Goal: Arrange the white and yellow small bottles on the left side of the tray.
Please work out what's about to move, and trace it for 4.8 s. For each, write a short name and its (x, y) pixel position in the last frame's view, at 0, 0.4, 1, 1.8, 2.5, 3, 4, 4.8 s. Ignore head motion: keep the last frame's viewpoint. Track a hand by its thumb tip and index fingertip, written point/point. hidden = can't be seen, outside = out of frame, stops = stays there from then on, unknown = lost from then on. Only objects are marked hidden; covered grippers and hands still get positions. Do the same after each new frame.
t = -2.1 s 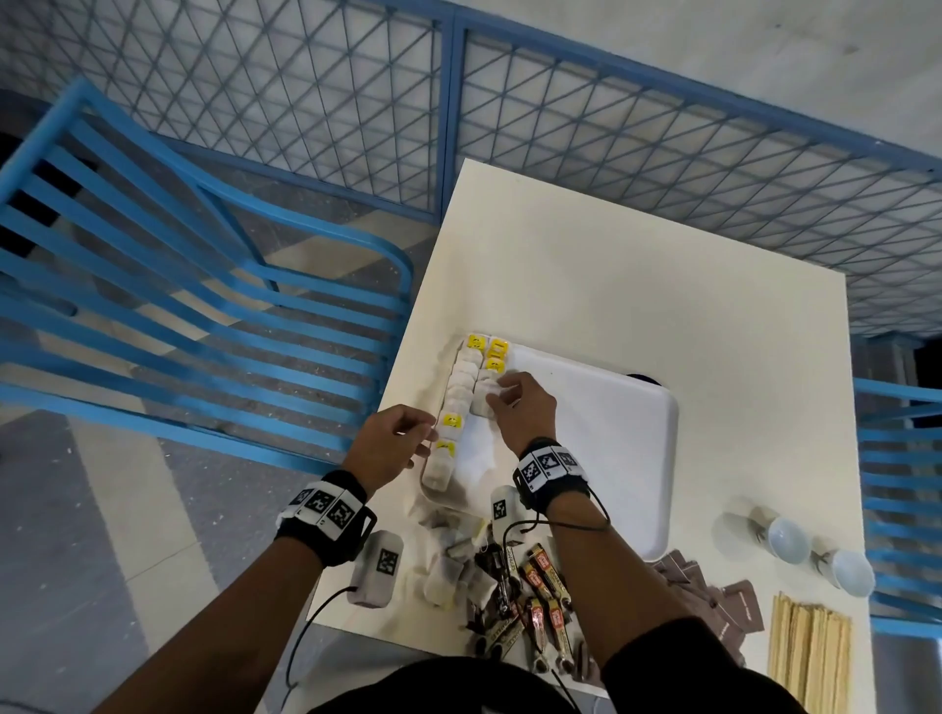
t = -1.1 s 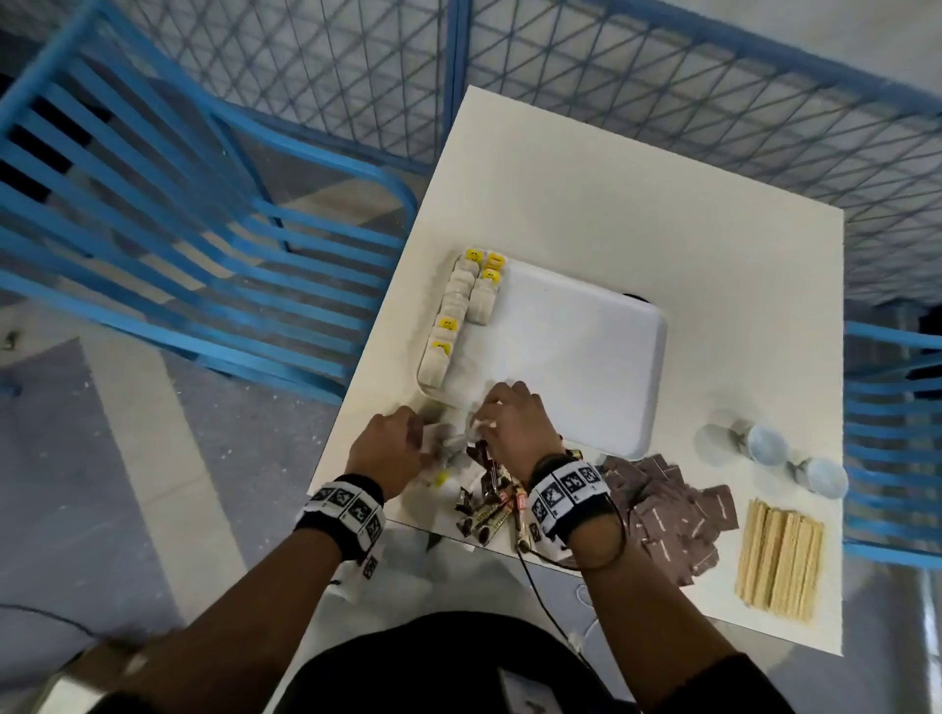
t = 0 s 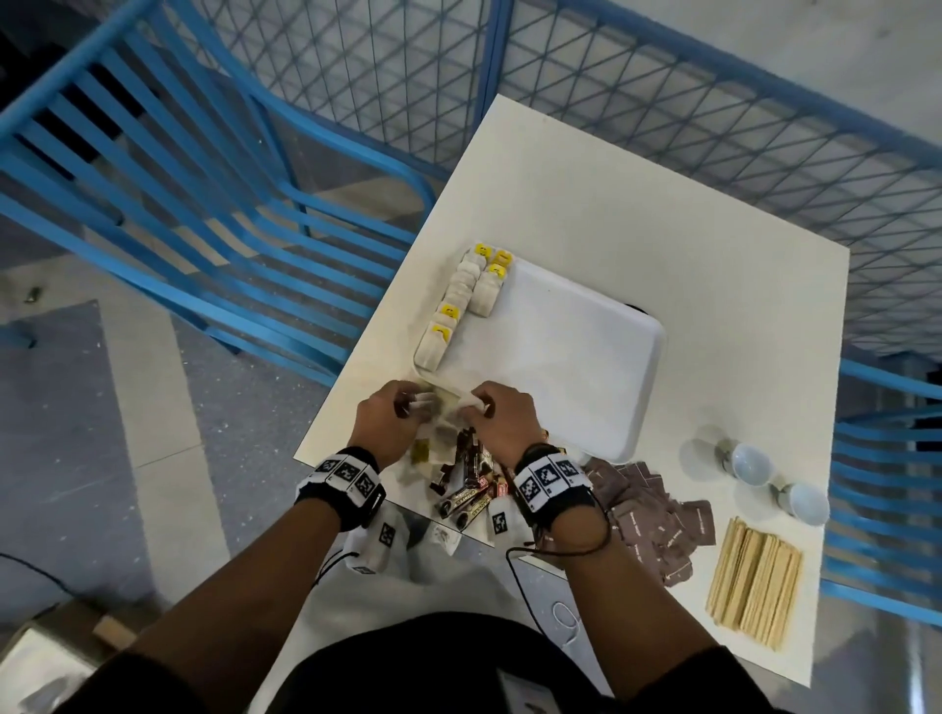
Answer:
white tea bag with yellow tag: (465, 400) (459, 370) (447, 362) (452, 307) (476, 327) (495, 328) (483, 307) (479, 303)
left hand: (422, 410)/(418, 391) (439, 368)/(443, 369) (458, 346)/(466, 342) (456, 317)/(457, 313) (471, 320)/(464, 321) (493, 344)/(487, 333) (454, 304)/(455, 308) (418, 315)/(420, 324)
right hand: (463, 406)/(469, 404) (478, 362)/(478, 364) (480, 332)/(479, 331) (478, 299)/(462, 306) (481, 302)/(482, 317) (501, 304)/(500, 311) (491, 303)/(492, 304) (486, 302)/(490, 303)

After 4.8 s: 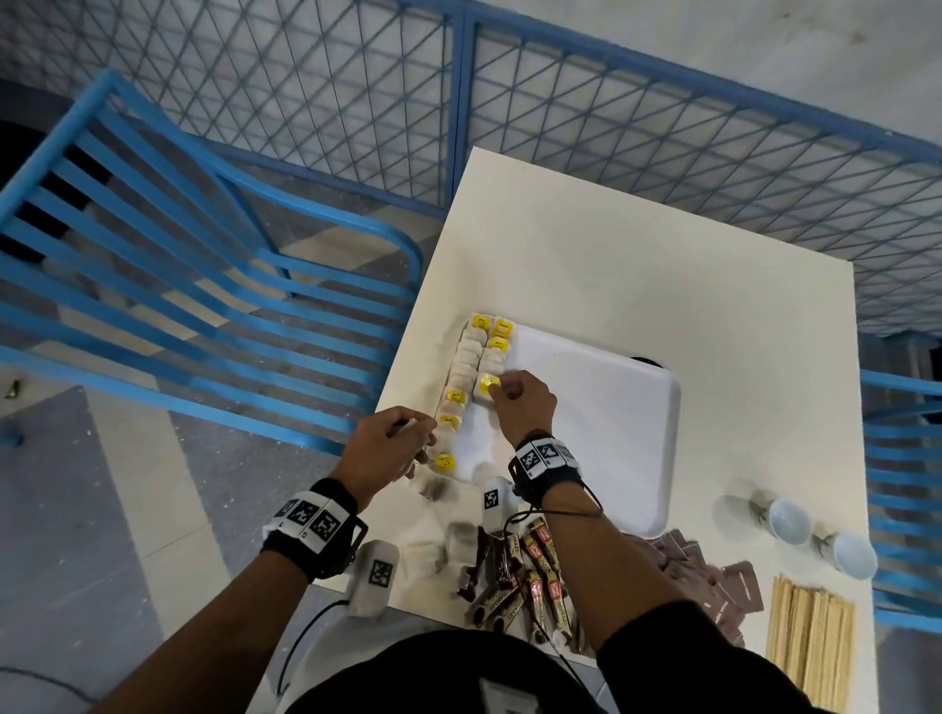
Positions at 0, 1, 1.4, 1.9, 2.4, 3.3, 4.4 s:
white tea bag with yellow tag: hidden (413, 430) (407, 424) (458, 460) (480, 457) (529, 431) (515, 425)
left hand: (428, 424)/(430, 432) (430, 419)/(436, 417) (403, 405)/(413, 399) (473, 429)/(481, 425) (496, 448)/(504, 447) (543, 426)/(543, 423) (497, 400)/(503, 405)
right hand: (494, 384)/(498, 383) (423, 483)/(422, 469) (477, 456)/(478, 464) (513, 422)/(510, 428) (539, 393)/(536, 398) (545, 388)/(538, 401) (530, 425)/(530, 404)

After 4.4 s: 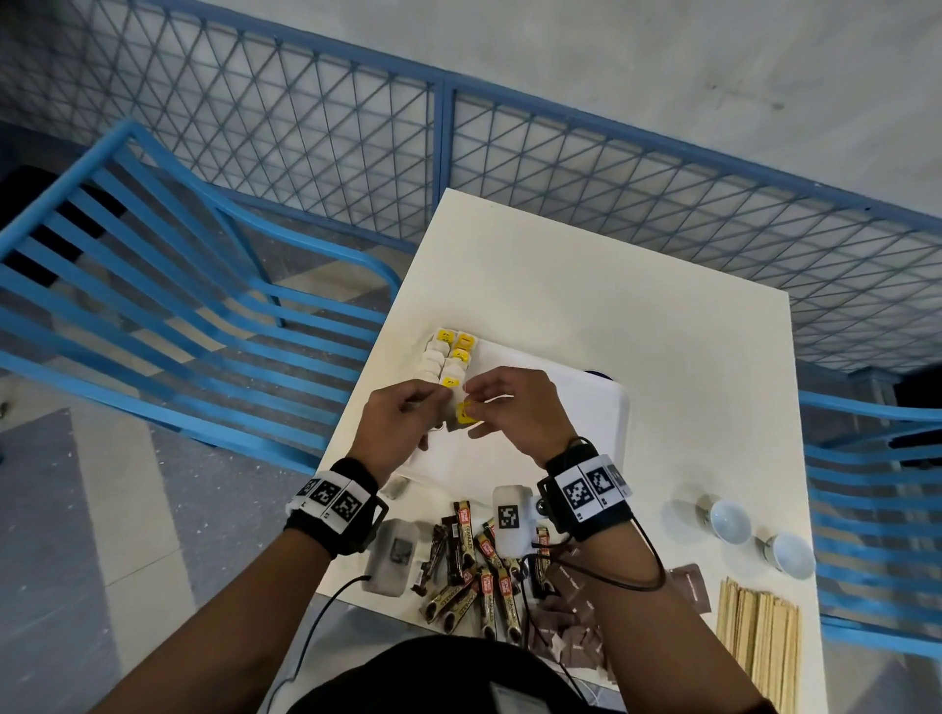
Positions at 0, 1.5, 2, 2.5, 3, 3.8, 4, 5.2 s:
white tea bag with yellow tag: (458, 412) (455, 409) (451, 402) (449, 399) (445, 403) (442, 403) (441, 402) hidden
white tea bag: hidden hidden hidden hidden hidden (368, 408) (369, 404) (400, 394)
left hand: (443, 391)/(448, 396) (443, 386)/(445, 392) (448, 394)/(443, 391) (447, 391)/(440, 390) (444, 407)/(444, 404) (374, 418)/(385, 402) (376, 412)/(386, 396) (410, 396)/(406, 379)
right hand: (470, 411)/(470, 393) (463, 398)/(465, 382) (469, 392)/(464, 372) (463, 389)/(459, 380) (448, 401)/(451, 397) (445, 400)/(451, 399) (445, 402)/(454, 397) (411, 390)/(413, 393)

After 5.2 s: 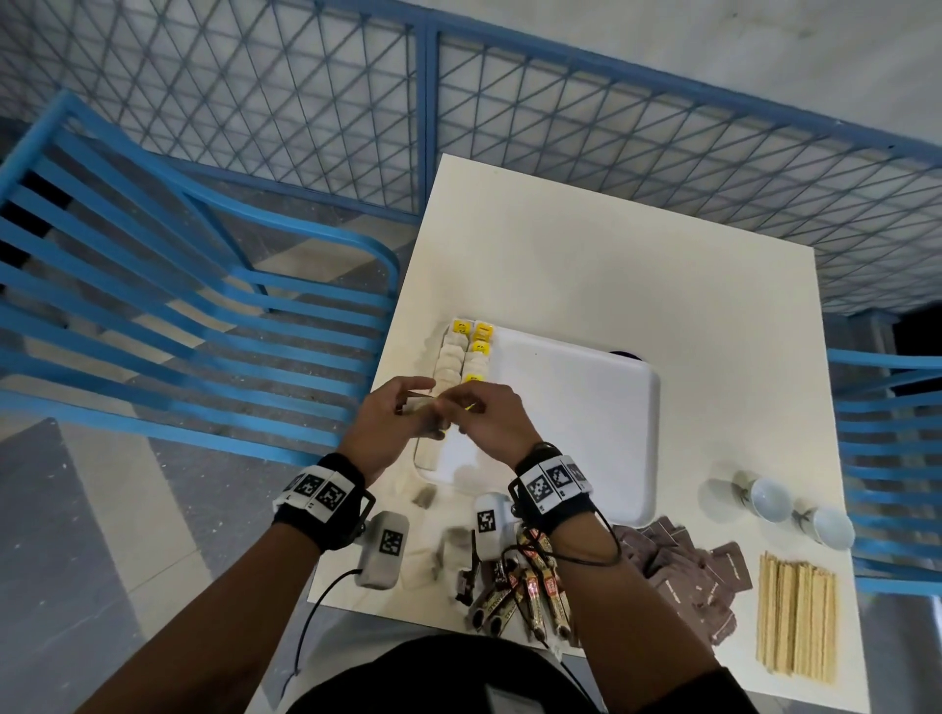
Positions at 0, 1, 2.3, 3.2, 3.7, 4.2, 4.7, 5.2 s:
white tea bag: (428, 405) (490, 428) (486, 403) (463, 419) (462, 416) hidden hidden hidden
white tea bag with yellow tag: hidden (446, 415) (448, 420) (397, 430) (399, 419) (420, 415) (452, 417) (470, 424)
left hand: (440, 407)/(432, 387) (474, 416)/(469, 405) (493, 417)/(477, 413) (400, 435)/(406, 426) (404, 417)/(403, 409) (420, 417)/(422, 419) (439, 428)/(436, 424) (454, 419)/(454, 418)
right hand: (440, 400)/(441, 402) (495, 413)/(494, 410) (499, 391)/(496, 385) (473, 417)/(475, 414) (482, 409)/(484, 403) (440, 410)/(442, 408) (454, 423)/(457, 392) (471, 429)/(477, 425)

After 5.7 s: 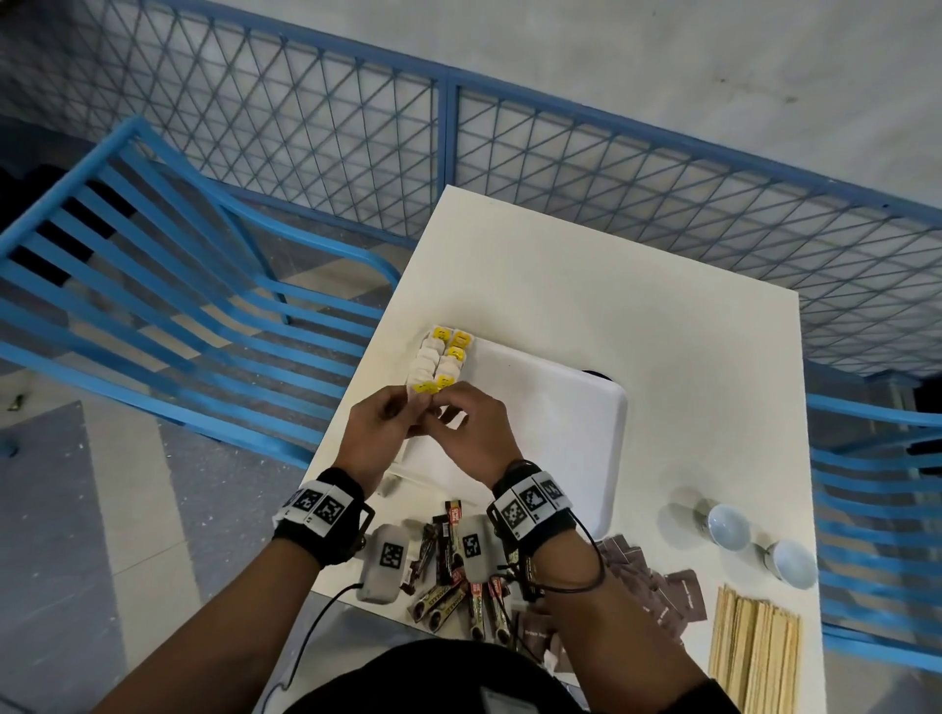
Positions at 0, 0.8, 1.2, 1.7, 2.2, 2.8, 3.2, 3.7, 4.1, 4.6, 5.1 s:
left hand: (420, 395)/(428, 395) (417, 393)/(426, 388) (431, 409)/(433, 393) (433, 410)/(431, 394) (433, 414)/(433, 404) (423, 409)/(426, 405) (416, 411)/(415, 416) (404, 395)/(403, 392) (406, 399)/(404, 393) (412, 399)/(419, 387) (409, 398)/(416, 393)
right hand: (424, 414)/(425, 409) (444, 386)/(447, 382) (434, 383)/(430, 376) (437, 380)/(431, 374) (416, 382)/(412, 377) (421, 385)/(420, 380) (420, 389)/(425, 387) (431, 385)/(428, 391) (426, 391)/(421, 393) (428, 415)/(422, 414) (425, 396)/(426, 390)

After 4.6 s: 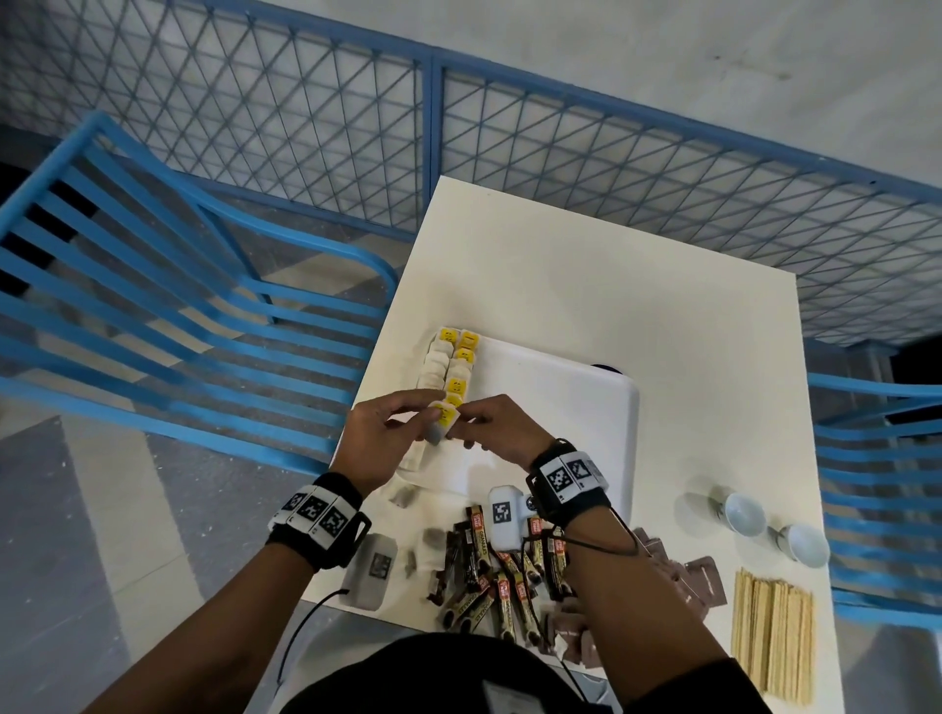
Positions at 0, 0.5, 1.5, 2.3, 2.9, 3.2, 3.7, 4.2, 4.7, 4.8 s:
white tea bag: hidden hidden (386, 560) (392, 569) (376, 545) (368, 551) (326, 529) (325, 517) hidden hidden
white tea bag: (433, 548) (433, 548) (433, 548) (431, 546) (414, 522) (379, 536) hidden hidden hidden hidden
white tea bag: (403, 495) (403, 495) (403, 495) (403, 495) (403, 495) hidden hidden hidden hidden (378, 514)
left hand: (434, 412)/(440, 399) (430, 410)/(436, 405) (391, 446)/(399, 445) (401, 569)/(380, 553) (370, 544)/(375, 531) (375, 519)/(383, 525) (323, 522)/(335, 508) (315, 515)/(339, 504) (355, 482)/(343, 496) (368, 483)/(360, 488)
right hand: (449, 426)/(443, 425) (447, 408)/(447, 402) (447, 428)/(448, 425) (430, 543)/(434, 516) (417, 529)/(424, 508) (386, 529)/(389, 516) (388, 523)/(394, 505) (394, 524)/(392, 522) (384, 517)/(384, 512) (386, 505)/(385, 500)

